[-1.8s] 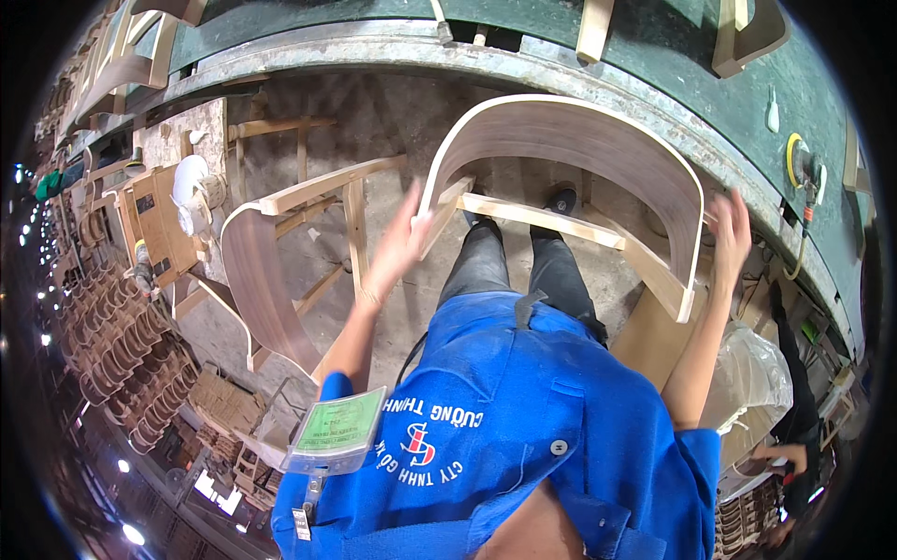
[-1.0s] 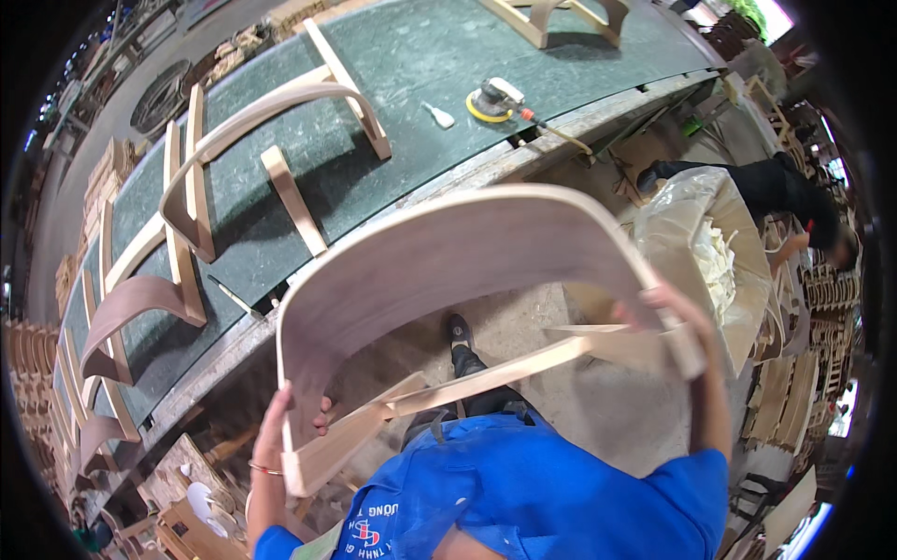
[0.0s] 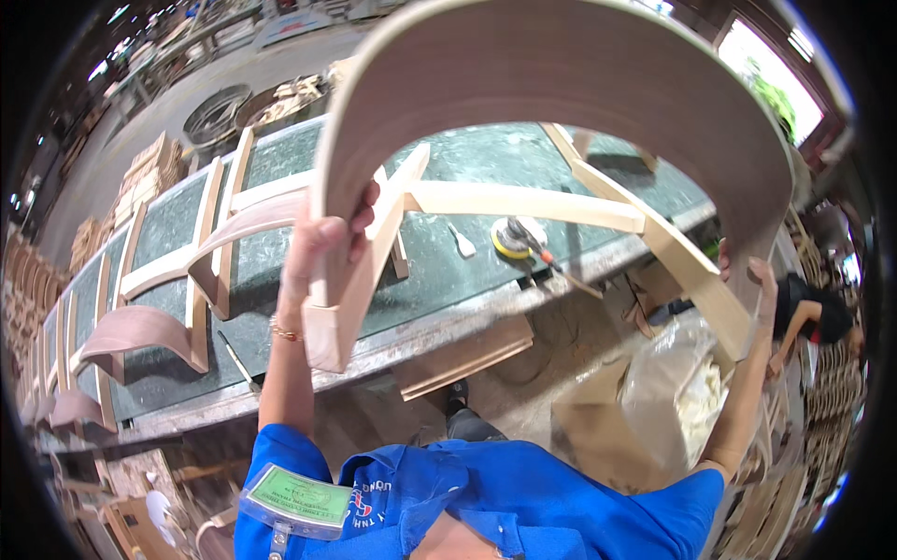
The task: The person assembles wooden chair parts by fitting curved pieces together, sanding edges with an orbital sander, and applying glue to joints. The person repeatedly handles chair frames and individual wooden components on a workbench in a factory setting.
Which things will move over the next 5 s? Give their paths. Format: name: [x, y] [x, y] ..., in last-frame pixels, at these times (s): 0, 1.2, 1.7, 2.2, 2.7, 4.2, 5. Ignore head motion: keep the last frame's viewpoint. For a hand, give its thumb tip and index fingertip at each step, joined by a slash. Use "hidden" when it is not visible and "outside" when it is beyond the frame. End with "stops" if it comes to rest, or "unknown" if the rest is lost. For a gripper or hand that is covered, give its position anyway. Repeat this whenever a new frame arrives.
wooden chair frame with curved backrest: [561, 70] [314, 236] [340, 244] [333, 233] [311, 294] [117, 333] [69, 376]
small white glue bottle: [462, 244] hidden hidden hidden hidden hidden [494, 231]
thin stick tool with dark tip: [237, 360] [237, 360] [288, 362] hidden hidden hidden [343, 306]
left hand: [347, 232]/[365, 166] [256, 323]/[239, 324] [287, 329]/[272, 315] [304, 262]/[299, 251] [333, 254]/[341, 226] [115, 315]/[128, 300] [86, 338]/[105, 318]
right hand: [761, 265]/[735, 245] [402, 201]/[408, 191] [412, 211]/[418, 206] [407, 208]/[412, 193] [389, 217]/[393, 188] [165, 287]/[172, 248] [502, 245]/[506, 236]

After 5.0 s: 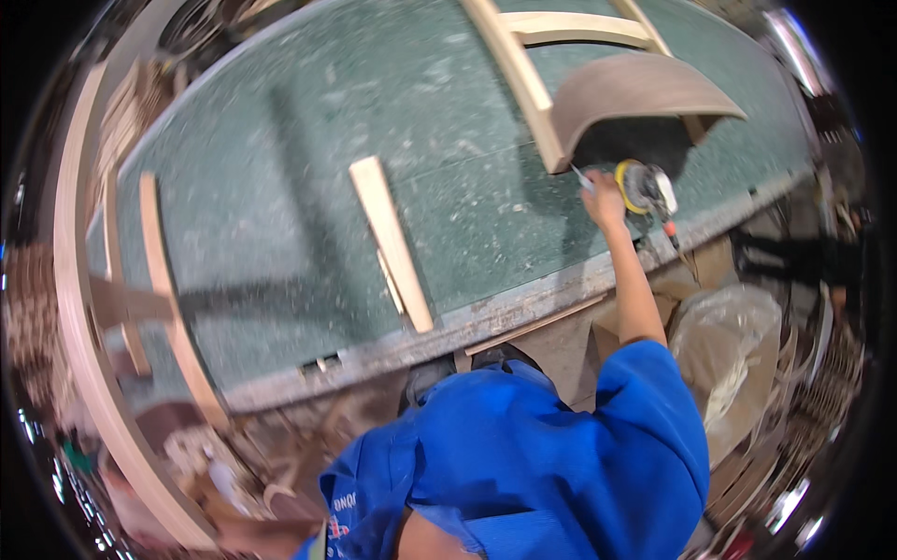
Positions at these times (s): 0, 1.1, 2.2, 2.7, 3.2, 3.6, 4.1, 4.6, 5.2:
wooden chair frame with curved backrest: [126, 483] [169, 526] [161, 517] [161, 508] [162, 510] [164, 510] [163, 509] [161, 509] [159, 501]
orbital sander with yellow pad: [645, 188] [636, 177] [245, 521] [228, 517] [259, 530] [192, 499] [121, 309] [106, 207] [102, 116]
small white glue bottle: [584, 181] [421, 279] stops
left hand: [120, 443]/[121, 398] [159, 550]/[139, 502] [156, 540]/[135, 485] [158, 534]/[136, 483] [160, 540]/[135, 484] [162, 541]/[135, 484] [163, 535]/[139, 482] [166, 539]/[139, 485] [167, 530]/[138, 476]
right hand: [583, 187]/[588, 175] [633, 174]/[653, 139] [290, 524]/[234, 544] [276, 519]/[224, 543] [306, 537]/outside [229, 496]/[176, 516] [136, 301]/[86, 253] [110, 193]/[80, 148] [99, 115]/[72, 91]

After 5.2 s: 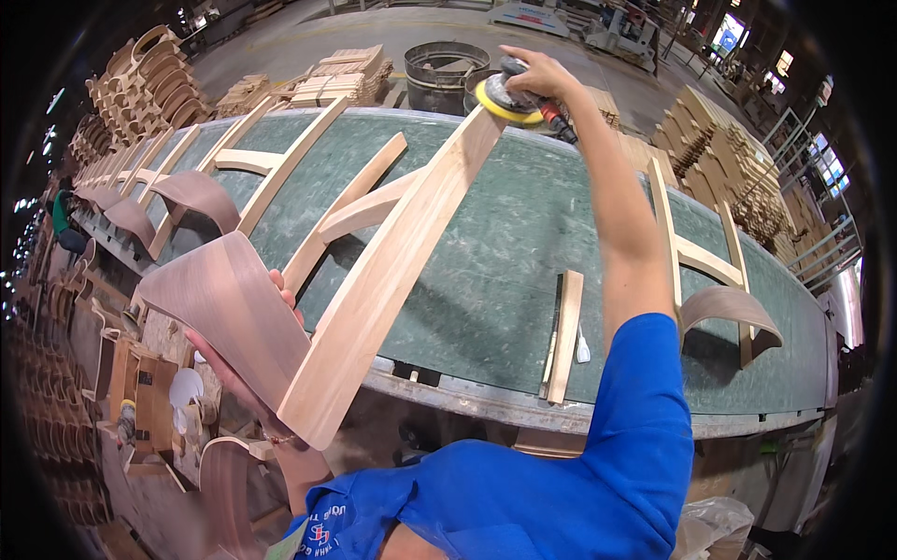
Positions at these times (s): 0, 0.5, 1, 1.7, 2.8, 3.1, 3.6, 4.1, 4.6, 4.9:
wooden chair frame with curved backrest: [227, 311] [233, 321] [254, 326] [370, 292] [251, 332] [259, 320] [253, 312] [291, 294] stops
orbital sander with yellow pad: [513, 95] [464, 277] [492, 333] hidden [479, 333] [286, 237] [164, 248] [313, 359] [263, 409] [270, 408]
left hand: [190, 338]/[238, 269] [182, 343]/[241, 272] [202, 341]/[278, 274] [221, 280]/[234, 262] [260, 359]/[272, 288] [267, 348]/[280, 275] [260, 336]/[268, 268] [322, 374]/[320, 367] [336, 398]/[332, 386] [336, 400]/[333, 386]
right hand: [506, 90]/[496, 49] [484, 304]/[493, 236] [488, 332]/[501, 292] [521, 380]/[488, 399] [492, 345]/[495, 289] [363, 225]/[281, 149] [214, 218]/[141, 187] [382, 361]/[302, 298] [317, 439]/[240, 441] [330, 434]/[245, 439]

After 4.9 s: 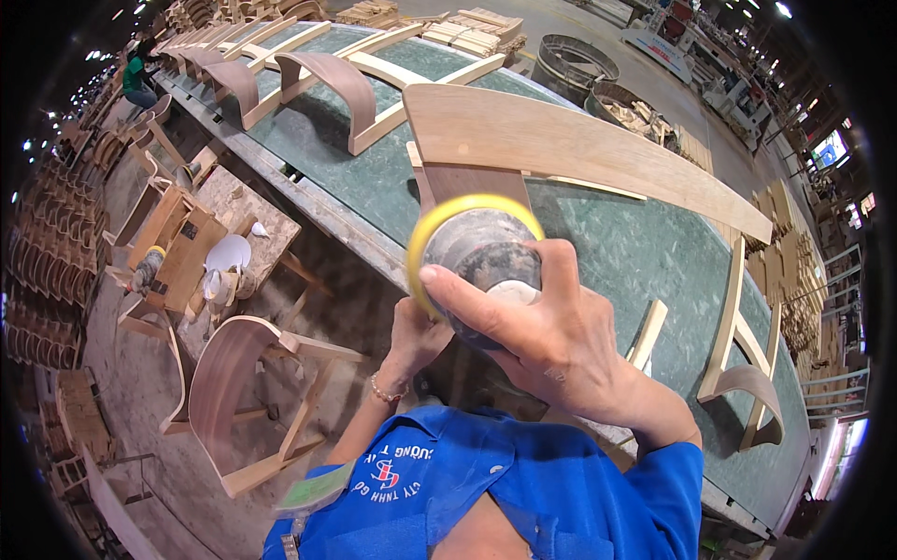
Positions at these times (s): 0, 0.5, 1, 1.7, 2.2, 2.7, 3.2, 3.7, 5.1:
wooden chair frame with curved backrest: [469, 185] [474, 171] [469, 201] [458, 186] [465, 203] [492, 221] [502, 228] [505, 225] [508, 184]
orbital sander with yellow pad: [476, 266] [459, 246] [517, 294] [571, 325] stops
small white glue bottle: [644, 361] [644, 361] [644, 361] [677, 317] [693, 292] [589, 159] [582, 165] [580, 169] [515, 47]
left hand: [465, 303]/[462, 290] [469, 304]/[465, 288] [463, 296]/[459, 281] [451, 224]/[424, 191] [472, 278]/[469, 275] [496, 304]/[487, 291] [500, 309]/[493, 297] [504, 308]/[495, 295] [512, 269]/[501, 261]
right hand: [497, 323]/[432, 288] [483, 313]/[403, 260] [529, 347]/[498, 310] [650, 365]/[661, 361] [696, 297]/[694, 289] [588, 184]/[609, 153] [583, 190]/[605, 157] [584, 195]/[604, 162] [519, 75]/[531, 59]

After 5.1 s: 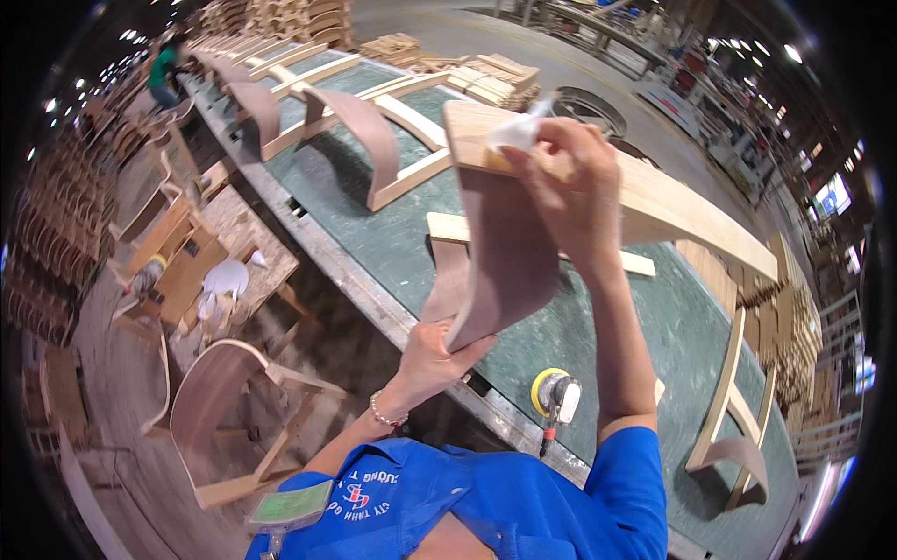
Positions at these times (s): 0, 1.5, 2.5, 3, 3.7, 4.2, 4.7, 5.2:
wooden chair frame with curved backrest: [502, 259] [534, 302] [521, 267] [524, 264] [531, 272] [533, 286] [541, 294] [546, 283]
orbital sander with yellow pad: [556, 395] hidden [652, 238] [530, 123] [651, 218] [640, 233] [522, 158] [668, 200]
small white glue bottle: [519, 132] hidden [619, 411] stops
left hand: [495, 344]/[486, 334] [541, 327]/[526, 313] [501, 342]/[494, 338] [504, 330]/[495, 326] [512, 347]/[504, 343] [515, 358]/[511, 352] [519, 359]/[507, 356] [527, 352]/[516, 354]
right hand: [522, 157]/[536, 140] [571, 350]/[579, 340] [656, 262]/[678, 170] [530, 120]/[519, 40] [652, 235]/[656, 152] [648, 255]/[652, 169] [543, 178]/[508, 89] [668, 210]/[685, 134]

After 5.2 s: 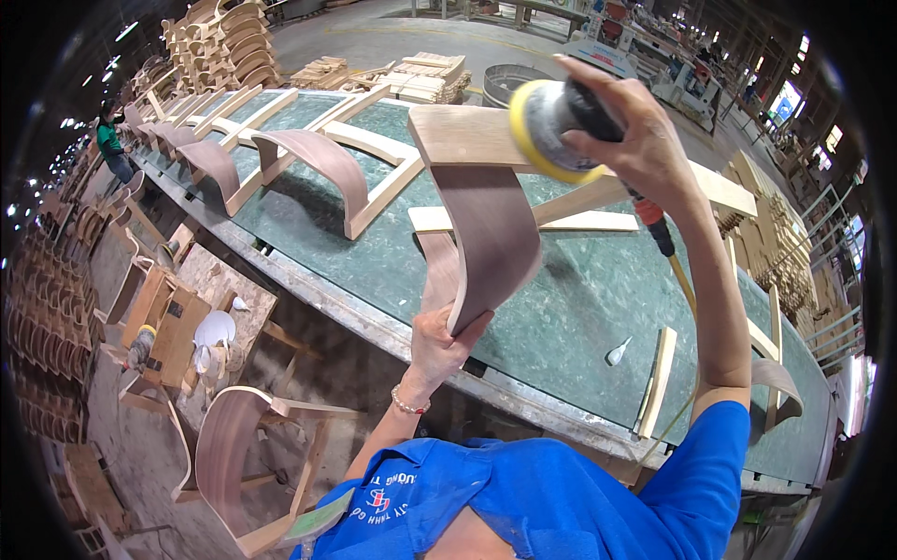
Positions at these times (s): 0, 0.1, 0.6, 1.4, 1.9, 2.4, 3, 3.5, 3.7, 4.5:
wooden chair frame with curved backrest: [485, 245] [485, 243] [494, 258] [500, 297] [502, 297] [546, 386] [429, 317] [429, 338] [436, 341] [569, 425]
orbital sander with yellow pad: [563, 129] [566, 128] [430, 108] [494, 195] [600, 202] [616, 382] [597, 378] [597, 378] [597, 378] hidden
left hand: [486, 314]/[477, 319] [485, 315]/[477, 318] [492, 327]/[484, 325] [503, 354]/[496, 344] [505, 359]/[496, 356] [555, 366]/[546, 331] [326, 429]/[311, 397] [328, 457]/[334, 418] [324, 449]/[336, 421] [333, 481]/[367, 451]
right hand: [567, 137]/[554, 63] [570, 138]/[564, 60] [436, 108]/[378, 41] [527, 227]/[482, 147] [619, 238]/[629, 161] [622, 386]/[652, 352] [731, 402]/[740, 392] [556, 270]/[544, 281] [587, 283]/[573, 289] [596, 542]/[597, 537]

